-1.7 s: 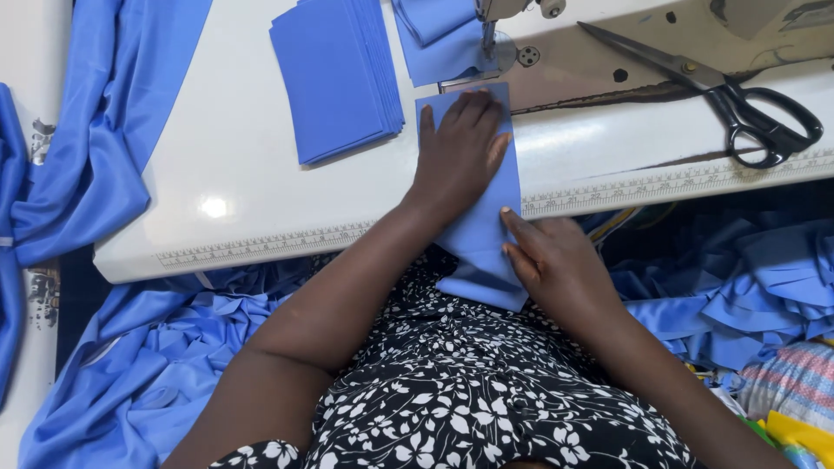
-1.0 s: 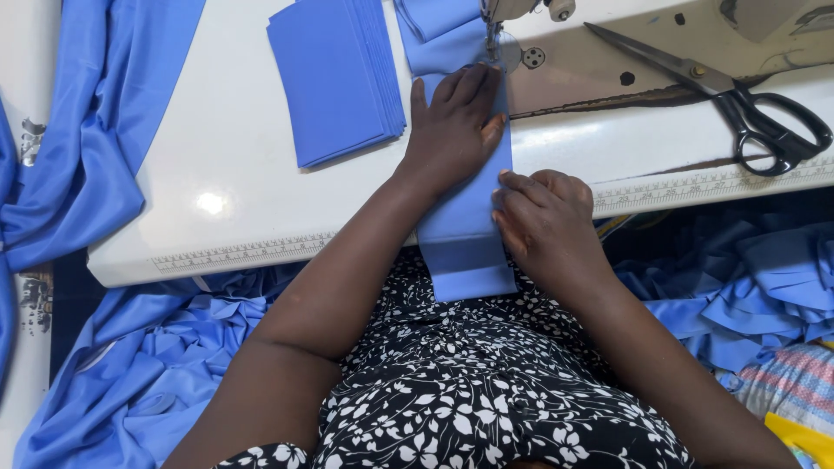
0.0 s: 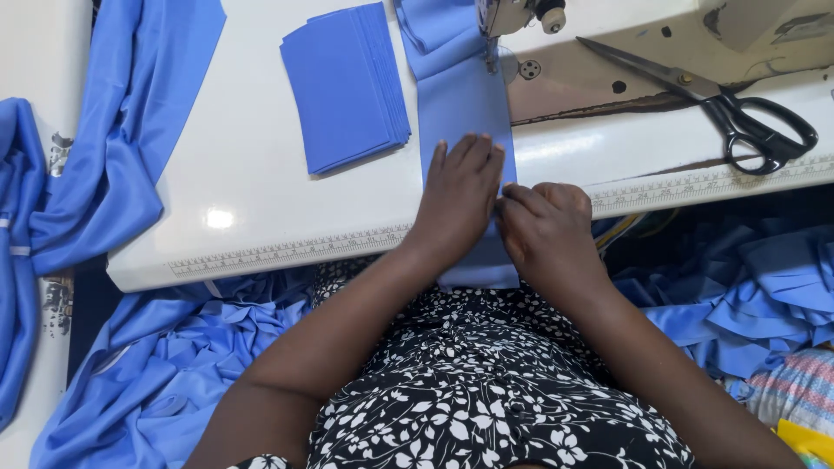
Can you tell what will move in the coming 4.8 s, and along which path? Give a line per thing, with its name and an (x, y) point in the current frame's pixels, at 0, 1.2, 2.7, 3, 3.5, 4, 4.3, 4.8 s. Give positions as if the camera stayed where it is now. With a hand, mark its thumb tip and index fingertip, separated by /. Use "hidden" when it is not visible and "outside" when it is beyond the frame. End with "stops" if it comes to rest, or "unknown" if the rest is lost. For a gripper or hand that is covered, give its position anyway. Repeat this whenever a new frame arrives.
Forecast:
blue fabric strip: (465, 163) (469, 143) (468, 106) (462, 68) (445, 33) (444, 57) stops
blue fabric strip: (341, 89) (341, 89) (341, 89) (341, 89) (341, 89) (341, 89) (333, 83) (403, 196)
left hand: (499, 178)/(501, 147) (495, 228)/(507, 200) (485, 178)/(493, 165) (477, 129)/(486, 121) (470, 84)/(478, 70) (369, 149)/(371, 139) (359, 141)/(357, 133) (437, 274)/(437, 255)
right hand: (500, 219)/(500, 209) (515, 237)/(507, 219) (518, 192)/(509, 179) (513, 144)/(502, 136) (511, 117)/(497, 91) (509, 153)/(501, 141) (508, 153)/(501, 142) (473, 222)/(460, 218)

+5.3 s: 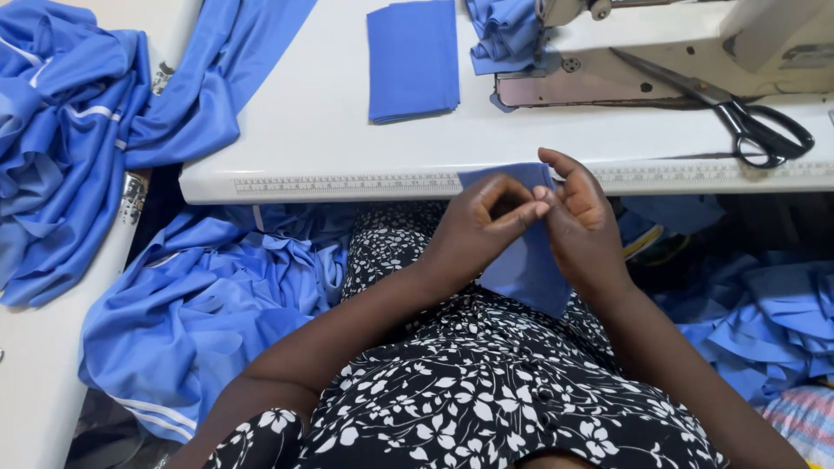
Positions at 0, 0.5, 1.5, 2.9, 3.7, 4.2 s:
blue fabric strip: (519, 240) (506, 209) (511, 213) (529, 229) (524, 245) (520, 247)
left hand: (543, 207)/(534, 204) (506, 198)/(513, 198) (512, 209)/(518, 207) (506, 199)/(507, 203) (518, 210)/(520, 207) (511, 210)/(515, 211)
right hand: (546, 190)/(545, 153) (516, 221)/(515, 185) (520, 218)/(517, 200) (575, 200)/(574, 184) (529, 214)/(533, 200) (522, 218)/(526, 205)

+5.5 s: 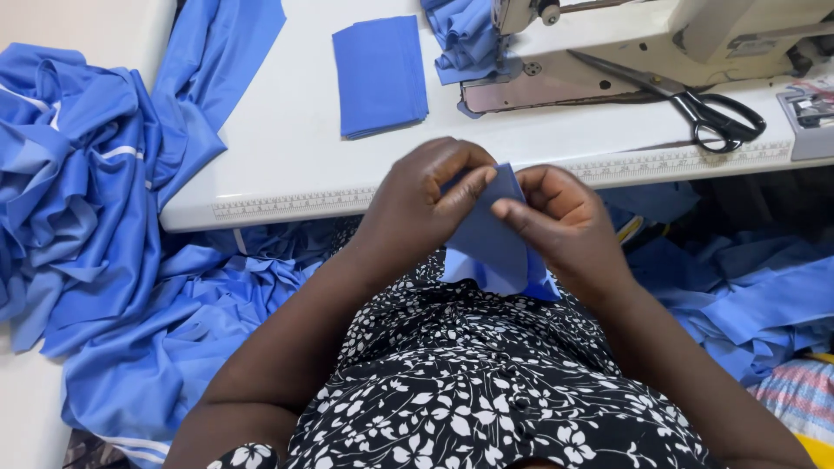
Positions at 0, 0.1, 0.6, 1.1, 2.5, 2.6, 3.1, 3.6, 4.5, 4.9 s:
blue fabric strip: (493, 234) (483, 207) (452, 171) (432, 155) (483, 163) stops
left hand: (488, 169)/(490, 171) (470, 144)/(473, 141) (447, 32)/(449, 37) (439, 30)/(429, 33) (481, 75)/(482, 79) (480, 74)/(481, 78) (486, 70)/(488, 77) (492, 76)/(492, 78) (512, 105)/(508, 73) (512, 102)/(510, 70)
right hand: (500, 207)/(504, 195) (478, 233)/(482, 212) (491, 238)/(493, 199) (472, 233)/(465, 193) (520, 209)/(523, 212) (525, 209)/(531, 209) (525, 219)/(513, 218) (515, 233)/(514, 242) (510, 225)/(512, 233) (512, 220)/(515, 230)

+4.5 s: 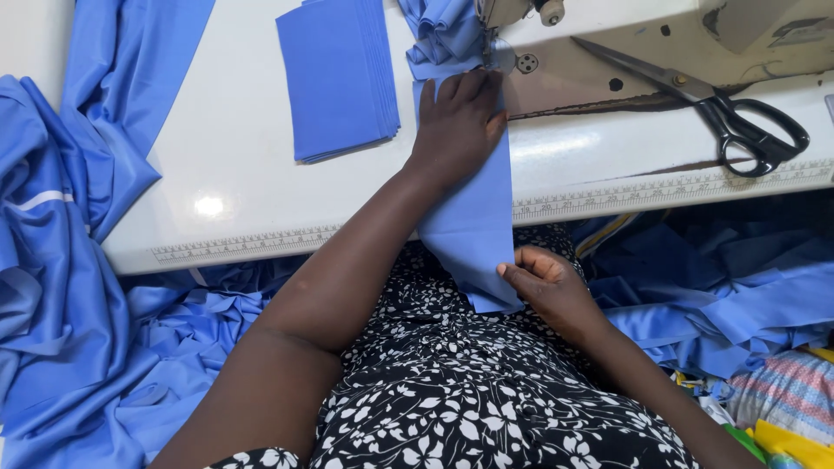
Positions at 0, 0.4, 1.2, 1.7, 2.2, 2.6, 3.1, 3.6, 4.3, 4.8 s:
blue fabric strip: (472, 195) (471, 193) (476, 167) (478, 155) (465, 151) (463, 159) (460, 144) (460, 104) (451, 42) (438, 53)
left hand: (503, 118)/(497, 77) (503, 115)/(500, 74) (494, 164)/(487, 132) (490, 98)/(481, 72) (464, 228)/(471, 210) (491, 261)/(506, 242) (496, 256)/(495, 249) (487, 210)/(491, 197) (469, 103)/(478, 92) (458, 150)/(461, 142)
right hand: (502, 269)/(504, 278) (503, 264)/(508, 275) (502, 257)/(506, 273) (507, 228)/(511, 247) (499, 243)/(505, 246) (504, 252)/(502, 260) (512, 256)/(504, 240) (509, 207)/(503, 197) (510, 115)/(501, 107) (505, 152)/(501, 140)

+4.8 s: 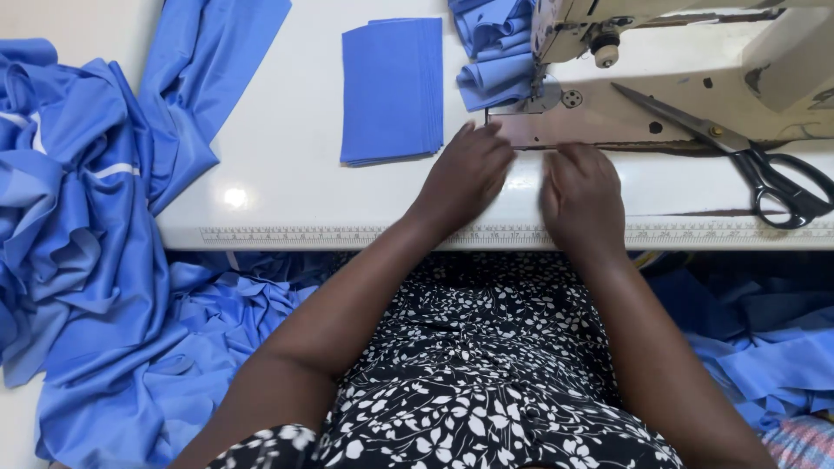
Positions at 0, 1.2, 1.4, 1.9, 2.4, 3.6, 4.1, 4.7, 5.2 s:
blue fabric strip: (390, 91) (518, 298) (527, 308) (514, 300) (552, 279) (533, 284) (511, 304) (467, 213) (511, 208)
left hand: (504, 165)/(508, 158) (537, 366)/(537, 361) (538, 305)/(529, 290) (515, 296)/(515, 290) (494, 301)/(489, 302) (439, 313)/(431, 315) (530, 291)/(534, 276) (494, 109)/(494, 113) (539, 111)/(547, 98)
right hand: (550, 171)/(547, 160) (526, 266)/(527, 242) (536, 279)/(527, 243) (523, 322)/(529, 294) (630, 261)/(626, 257) (613, 284)/(595, 281) (529, 310)/(526, 301) (514, 328)/(511, 281) (544, 277)/(555, 227)

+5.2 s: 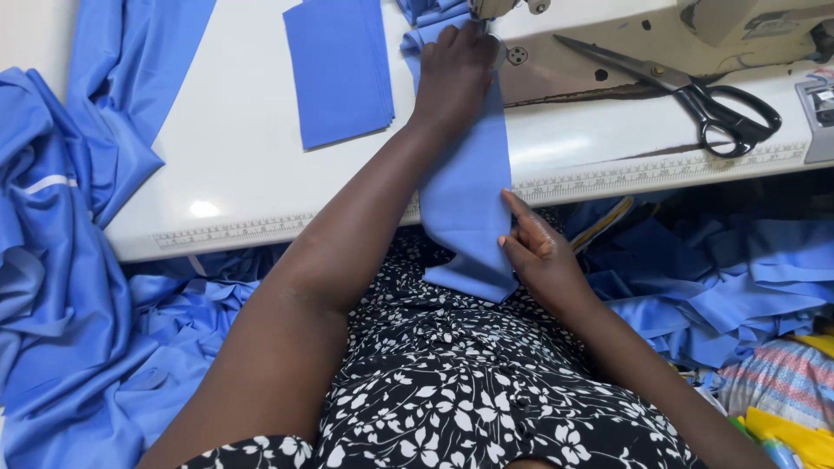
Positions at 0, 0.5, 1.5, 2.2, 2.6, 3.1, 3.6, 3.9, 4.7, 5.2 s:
blue fabric strip: (469, 180) (463, 179) (457, 134) (460, 131) (457, 145) (458, 148) (458, 146) (459, 141) (463, 73) (464, 28)
left hand: (480, 77)/(485, 62) (488, 113)/(484, 80) (483, 147)/(487, 125) (438, 154)/(443, 152) (436, 236)/(430, 242) (480, 242)/(468, 236) (479, 242)/(463, 241) (473, 211)/(441, 224) (478, 114)/(475, 86) (463, 42)/(456, 20)
right hand: (502, 241)/(508, 190) (495, 221)/(489, 179) (477, 192)/(478, 184) (502, 225)/(502, 218) (485, 230)/(486, 235) (505, 229)/(503, 228) (499, 236)/(518, 204) (501, 234)/(519, 194) (495, 168)/(491, 150) (496, 98)/(490, 100)

